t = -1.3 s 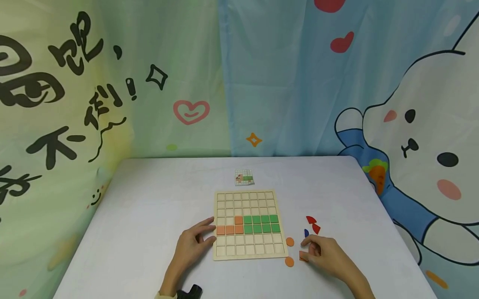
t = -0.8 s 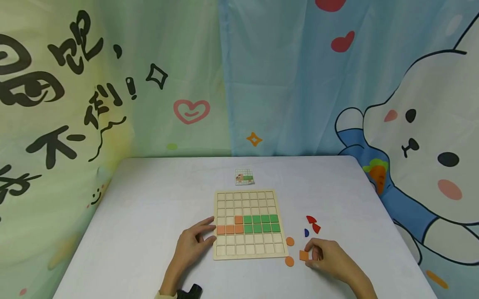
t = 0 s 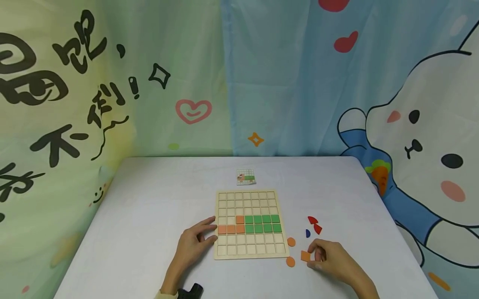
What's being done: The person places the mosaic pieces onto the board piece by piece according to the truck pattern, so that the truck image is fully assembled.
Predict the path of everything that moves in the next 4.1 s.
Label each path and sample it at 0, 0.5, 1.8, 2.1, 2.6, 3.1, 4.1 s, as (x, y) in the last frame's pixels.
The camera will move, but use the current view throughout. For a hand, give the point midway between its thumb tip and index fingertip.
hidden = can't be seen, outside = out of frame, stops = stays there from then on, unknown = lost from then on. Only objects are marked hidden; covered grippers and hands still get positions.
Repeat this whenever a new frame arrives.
orange square tile: (305, 257) (306, 256) (289, 241) (282, 238) (272, 233) (263, 231) (251, 223)
right hand: (311, 256) (311, 256) (295, 240) (289, 238) (279, 234) (269, 231) (258, 223)

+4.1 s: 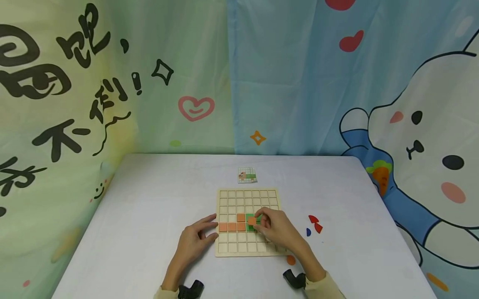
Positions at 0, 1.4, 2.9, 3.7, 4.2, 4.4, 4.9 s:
orange square tile: (252, 221) (242, 208) stops
right hand: (259, 221) (249, 207) (248, 207) (273, 209) (294, 215) (301, 218) (318, 220)

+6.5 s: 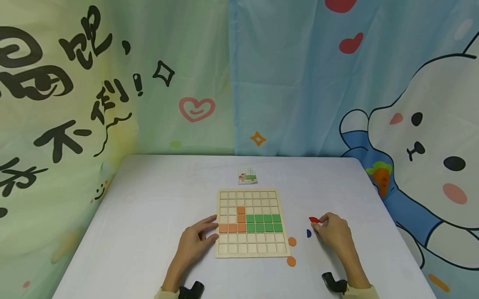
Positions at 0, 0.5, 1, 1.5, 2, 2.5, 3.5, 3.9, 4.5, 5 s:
red quarter-circle tile: (314, 219) (312, 218) (300, 217) (283, 215) (263, 215) (248, 213) (238, 211) (235, 209) stops
right hand: (321, 222) (319, 219) (306, 218) (290, 216) (271, 216) (256, 214) (246, 210) (243, 208) stops

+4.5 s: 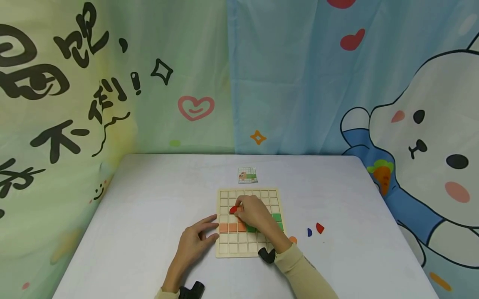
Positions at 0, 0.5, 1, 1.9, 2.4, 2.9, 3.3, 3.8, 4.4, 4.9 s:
right hand: (242, 208) (241, 208) (241, 208) (243, 208) (254, 208) (275, 212) (299, 220) (322, 224) stops

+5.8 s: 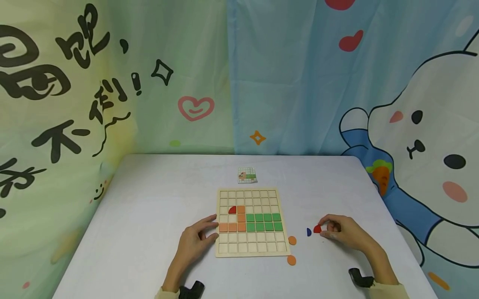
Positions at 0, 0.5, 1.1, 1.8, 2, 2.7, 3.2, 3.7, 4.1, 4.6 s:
red quarter-circle tile: (317, 229) (317, 229) (309, 226) (291, 223) (285, 221) (259, 219) (248, 220) (236, 220) (231, 219) (226, 220)
right hand: (323, 228) (322, 228) (314, 225) (297, 222) (291, 222) (267, 219) (256, 220) (244, 219) (239, 218) (234, 217)

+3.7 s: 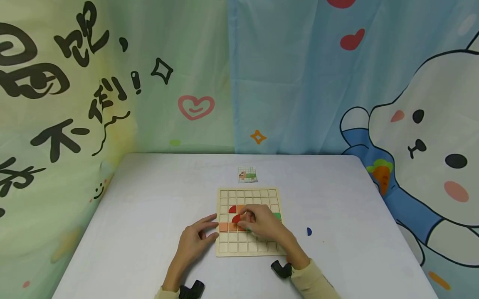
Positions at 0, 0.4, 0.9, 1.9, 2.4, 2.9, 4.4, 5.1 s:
red quarter-circle tile: (237, 219) (231, 219) (226, 219) stops
right hand: (245, 218) (239, 218) (234, 216) (232, 215) (232, 215) (237, 214) (296, 226) (313, 232)

